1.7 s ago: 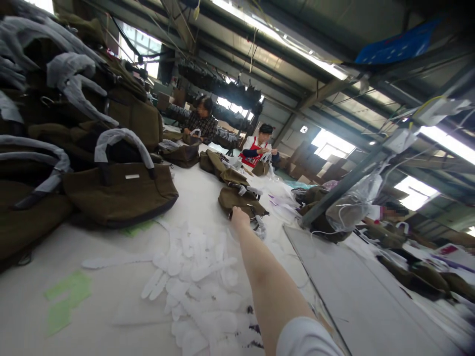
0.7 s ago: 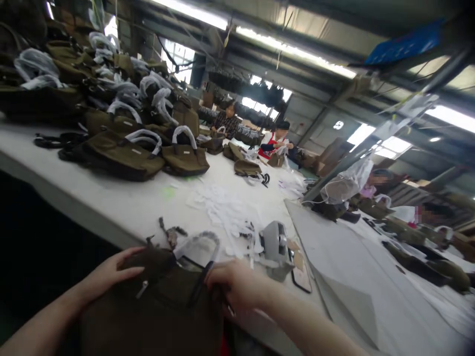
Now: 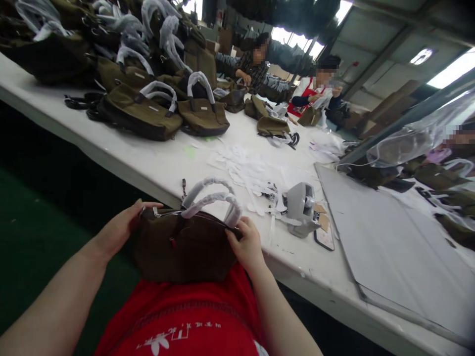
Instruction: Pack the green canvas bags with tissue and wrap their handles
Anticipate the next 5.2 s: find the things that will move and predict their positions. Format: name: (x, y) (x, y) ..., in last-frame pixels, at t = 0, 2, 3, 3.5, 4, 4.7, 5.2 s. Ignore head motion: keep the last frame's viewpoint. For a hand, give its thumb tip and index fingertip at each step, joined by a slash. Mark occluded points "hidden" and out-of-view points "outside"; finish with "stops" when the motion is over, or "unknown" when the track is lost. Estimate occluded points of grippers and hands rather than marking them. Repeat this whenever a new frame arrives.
olive green canvas bag with wrapped handles: (186, 247) (182, 253) (187, 251) (152, 256) (164, 272) (192, 269) (193, 264)
left hand: (144, 200)/(158, 206) (193, 234)/(192, 236) (185, 221)/(186, 218) (188, 287)/(186, 271) outside (181, 242)/(185, 248) (176, 221)/(173, 224)
right hand: (229, 229)/(229, 230) (221, 274)/(212, 258) (188, 268)/(176, 275) (157, 238)/(161, 227) (212, 253)/(199, 255) (201, 284)/(180, 287) (177, 309)/(173, 309)

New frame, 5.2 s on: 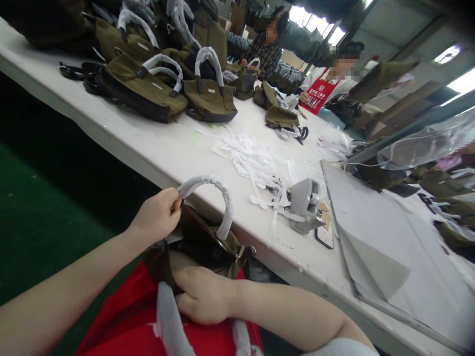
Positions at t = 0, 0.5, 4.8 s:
white tissue paper sheet: (390, 242) (390, 242) (443, 301)
left hand: (178, 207)/(176, 209) (189, 214)/(191, 218) (359, 276)/(333, 255)

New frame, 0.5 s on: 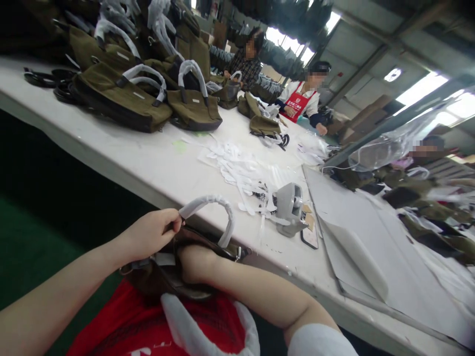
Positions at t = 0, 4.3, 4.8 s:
white tissue paper sheet: (367, 237) (409, 288) (362, 300)
left hand: (172, 228)/(175, 231) (340, 272)/(316, 254) (309, 269)/(298, 249)

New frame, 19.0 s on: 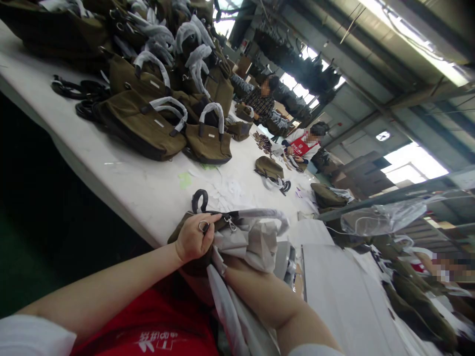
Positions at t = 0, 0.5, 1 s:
olive green canvas bag with wrapped handles: (202, 247) (213, 249) (218, 239)
left hand: (211, 226)/(220, 217) (250, 272)/(235, 279) (229, 237)/(216, 236)

